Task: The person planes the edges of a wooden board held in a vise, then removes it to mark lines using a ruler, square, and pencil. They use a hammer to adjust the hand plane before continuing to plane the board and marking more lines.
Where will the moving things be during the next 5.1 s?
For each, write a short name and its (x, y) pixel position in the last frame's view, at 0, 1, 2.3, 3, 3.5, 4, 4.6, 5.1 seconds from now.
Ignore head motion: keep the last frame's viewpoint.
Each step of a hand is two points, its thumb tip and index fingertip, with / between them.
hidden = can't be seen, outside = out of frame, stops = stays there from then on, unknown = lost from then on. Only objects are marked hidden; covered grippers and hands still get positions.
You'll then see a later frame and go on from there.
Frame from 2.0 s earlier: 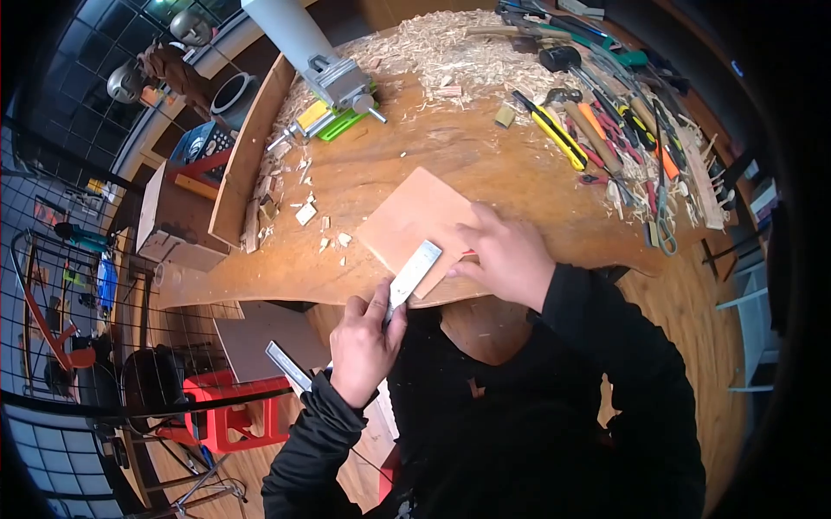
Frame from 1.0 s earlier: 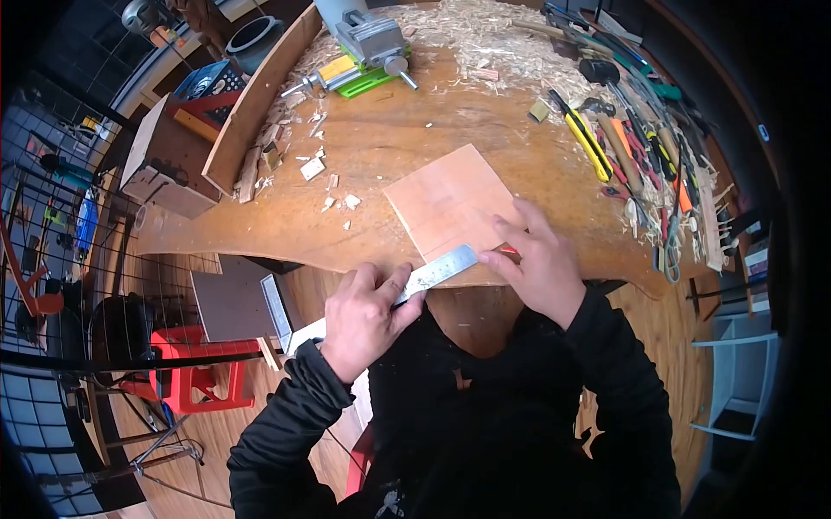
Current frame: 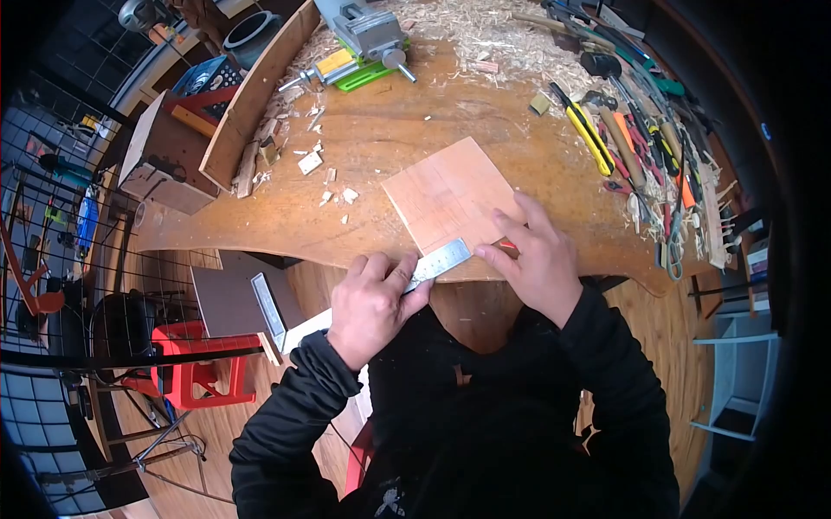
red pencil: (509, 245) (507, 244) (498, 227) (505, 234) (501, 239) (507, 238) (501, 241) (499, 241)
right hand: (485, 251)/(500, 214) (484, 253)/(502, 216) (489, 224)/(483, 231) (491, 227)/(493, 238) (487, 233)/(490, 244) (494, 229)/(494, 243) (486, 233)/(488, 244) (487, 232)/(488, 243)

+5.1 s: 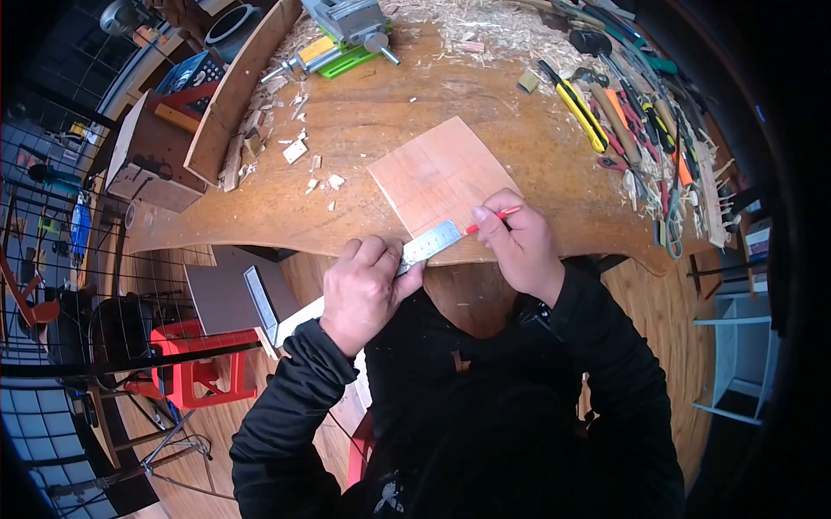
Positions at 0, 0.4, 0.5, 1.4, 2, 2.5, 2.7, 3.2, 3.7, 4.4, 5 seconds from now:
square wooden board: (441, 179) (441, 179) (441, 179) (434, 184) (428, 193) stops
steel try square: (408, 254) (405, 252) (374, 229) (349, 169) stops
red pencil: (491, 221) (499, 207) (499, 203) (479, 193) (475, 132) (421, 127) stops
left hand: (417, 267)/(401, 248) (410, 261)/(393, 248) (384, 242)/(364, 233) (360, 177)/(344, 173) stops
right hand: (477, 211)/(479, 223) (486, 206)/(478, 209) (480, 211)/(472, 199) (469, 230)/(467, 196) (448, 138)/(444, 141) (407, 123)/(411, 135) stops

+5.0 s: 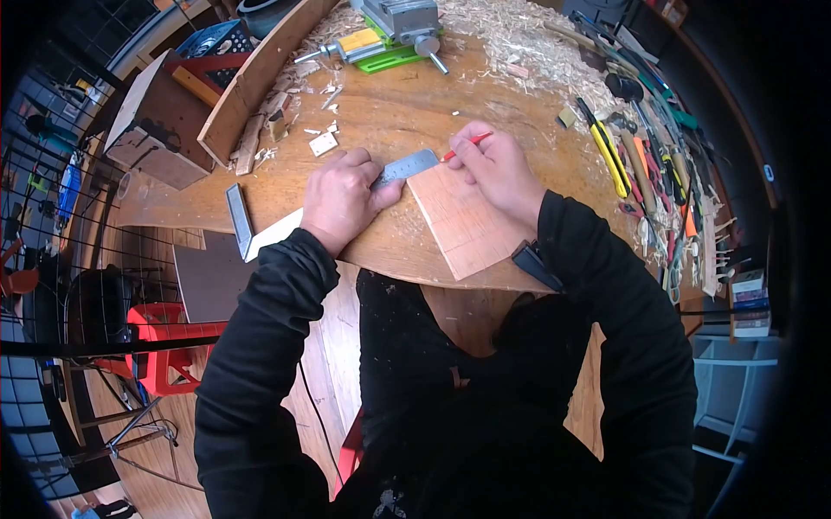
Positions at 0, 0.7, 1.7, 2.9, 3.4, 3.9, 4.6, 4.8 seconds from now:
steel try square: (388, 173) (388, 173) hidden (379, 208) (385, 218) (420, 287) (460, 271) (458, 268)
red pencil: (466, 147) (466, 146) (463, 147) (558, 231) (556, 231) (518, 323) (492, 355) (491, 353)
right hand: (453, 142)/(454, 154) (452, 140)/(453, 153) (450, 142)/(451, 153) (544, 247)/(549, 217) (540, 252)/(544, 220) (502, 328)/(505, 308) (465, 351)/(454, 357) (465, 348)/(455, 355)

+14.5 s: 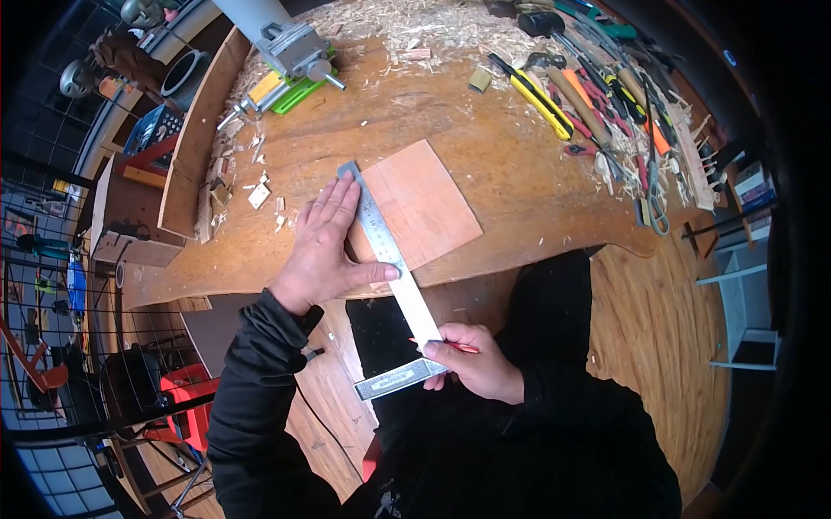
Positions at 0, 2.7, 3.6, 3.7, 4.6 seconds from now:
red pencil: hidden (456, 345) (457, 345) (457, 345) (497, 275)

